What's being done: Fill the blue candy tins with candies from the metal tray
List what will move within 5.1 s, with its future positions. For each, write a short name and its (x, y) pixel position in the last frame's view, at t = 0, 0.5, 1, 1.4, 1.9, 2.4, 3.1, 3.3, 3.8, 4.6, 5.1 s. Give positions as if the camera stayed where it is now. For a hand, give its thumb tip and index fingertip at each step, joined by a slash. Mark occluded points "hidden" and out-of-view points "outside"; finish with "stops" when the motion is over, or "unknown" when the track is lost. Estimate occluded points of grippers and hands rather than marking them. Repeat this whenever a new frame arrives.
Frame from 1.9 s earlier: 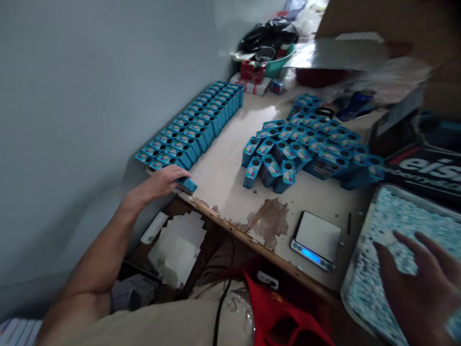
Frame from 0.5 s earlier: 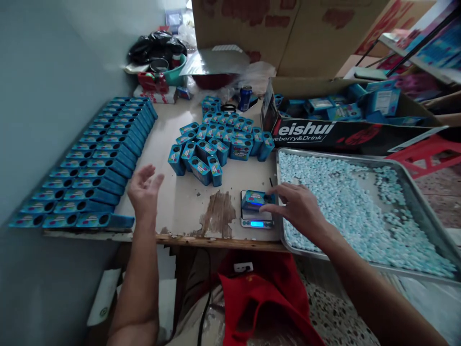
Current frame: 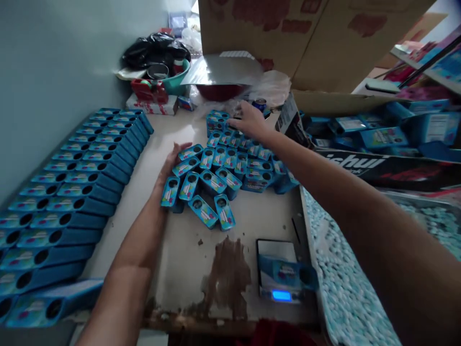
blue candy tin: (287, 274) (287, 274) (287, 274) (287, 274) (287, 274) (287, 274) (287, 274) (292, 252) (373, 249) (301, 251) (301, 264)
blue candy tin: (224, 211) (224, 211) (233, 234) (238, 268) (251, 295) (251, 295) (251, 295) (251, 295) (251, 295) (251, 295) hidden
blue candy tin: (203, 210) (203, 210) (202, 229) (199, 254) (207, 270) stops
blue candy tin: (212, 182) (212, 182) (218, 209) (221, 235) (229, 248) stops
bunch of blue candy tins: (227, 159) (224, 161) (220, 173) (221, 189) (236, 190) stops
handful of pale blue candies: hidden hidden hidden hidden hidden hidden (405, 274) (408, 275) outside (402, 269) (395, 282)
left hand: (179, 136)/(190, 147) (180, 138)/(189, 138) (198, 144)/(210, 141) (198, 156)/(217, 161) (161, 168)/(187, 175) (165, 255)/(157, 249) (272, 278)/(296, 265) (291, 256)/(304, 241) (370, 263)/(378, 247) (299, 259)/(309, 241) (295, 274)/(304, 252)
right hand: (225, 125)/(232, 116) (212, 128)/(213, 127) (214, 141)/(212, 139) (214, 150)/(216, 154) (267, 132)/(264, 153) (340, 297)/(331, 266) (408, 250)/(397, 261) (427, 258)/(405, 259) outside/(430, 230) (389, 247)/(398, 249) (382, 261)/(385, 257)

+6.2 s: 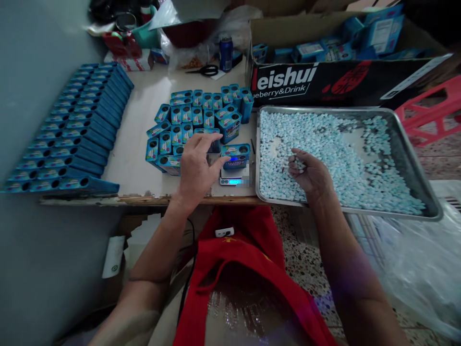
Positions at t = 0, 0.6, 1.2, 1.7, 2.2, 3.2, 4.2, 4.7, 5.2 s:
blue candy tin: (236, 155) (236, 155) (236, 155) (236, 155) (236, 155) (240, 156) (243, 151) (95, 149) (94, 182)
handful of pale blue candies: (297, 164) (258, 146) hidden hidden hidden (304, 151) hidden hidden hidden
left hand: (226, 152)/(222, 136) (219, 166)/(212, 143) (217, 169)/(215, 151) (215, 166)/(214, 153) (216, 168)/(215, 153) (237, 166)/(243, 141) (241, 158)/(244, 145) (108, 155)/(108, 137) (105, 174)/(105, 169)
right hand: (294, 156)/(298, 151) (244, 137)/(248, 145) (234, 151)/(234, 149) (237, 143)/(239, 144) (260, 119)/(260, 131) (295, 145)/(303, 138) (242, 129)/(248, 142) (293, 135)/(293, 145) unknown

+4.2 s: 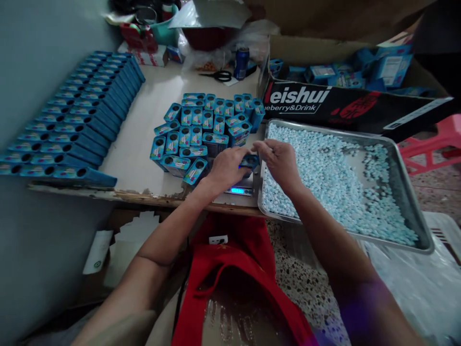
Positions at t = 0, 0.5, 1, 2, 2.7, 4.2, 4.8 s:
blue candy tin: (249, 161) (101, 141) (94, 174) (93, 164) stops
blue candy tin: (196, 172) (196, 172) (196, 172) (225, 165) (241, 164) stops
left hand: (246, 168)/(250, 155) (112, 149)/(114, 131) (105, 168)/(105, 162) (221, 170)/(227, 169) (212, 158)/(210, 151) (232, 173)/(227, 150) (226, 181)/(222, 159)
right hand: (252, 141)/(256, 154) (300, 152)/(299, 161) unknown

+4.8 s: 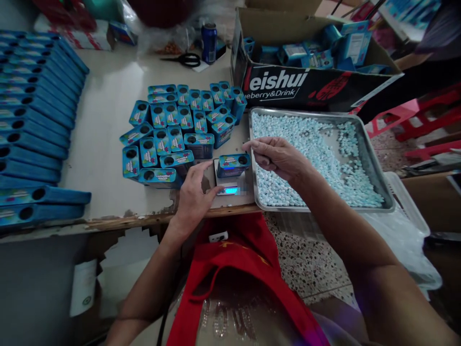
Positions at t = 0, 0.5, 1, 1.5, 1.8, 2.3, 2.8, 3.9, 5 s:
blue candy tin: (234, 164) (234, 164) (234, 164) (241, 163) (237, 163) (143, 132) (42, 186) (63, 178) (63, 178)
blue candy tin: (158, 177) (158, 177) (158, 177) (158, 177) (158, 177) (158, 177) hidden (232, 167) (234, 168)
left hand: (220, 185)/(212, 163) (221, 185)/(212, 161) (220, 178)/(220, 153) (235, 172)/(241, 158) (235, 172)/(234, 152) (155, 138)/(138, 115) (59, 189)/(59, 174) (231, 177)/(229, 156) (213, 181)/(212, 169)
right hand: (245, 145)/(243, 154) (233, 168)/(230, 162) (273, 134)/(283, 137) (274, 137)/(278, 140) (243, 153)/(248, 159) (233, 153)/(232, 154) unknown

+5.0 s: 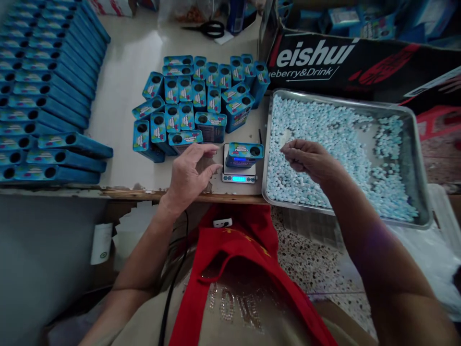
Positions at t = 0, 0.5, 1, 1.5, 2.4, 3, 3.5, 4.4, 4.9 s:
handful of pale blue candies: hidden (269, 143) (267, 145) (317, 156) (266, 145) hidden hidden hidden hidden
left hand: (219, 165)/(219, 151) (216, 169)/(218, 151) (214, 172)/(215, 149) (219, 172)/(217, 154) (218, 172)/(217, 153) (218, 174)/(218, 158) (225, 176)/(224, 166) (215, 173)/(213, 165) (217, 175)/(216, 167)
right hand: (278, 151)/(285, 154) (259, 153)/(254, 151) (252, 157)/(253, 149) (314, 142)/(323, 140) (249, 156)/(249, 153) (240, 144)/(257, 146) unknown

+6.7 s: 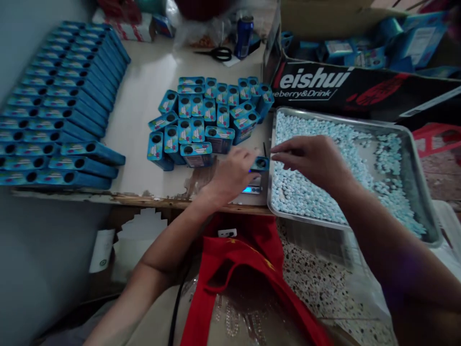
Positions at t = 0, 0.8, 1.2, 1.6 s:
blue candy tin: (256, 164) (89, 138) (105, 145) (110, 147)
blue candy tin: (197, 153) (203, 159) (239, 158) (248, 165)
left hand: (254, 176)/(260, 158) (92, 139)/(96, 127) (119, 145)/(106, 139) (131, 149)/(122, 142)
right hand: (269, 156)/(273, 155) (182, 169)/(192, 169) (234, 167)/(246, 172) (252, 176)/(258, 171)

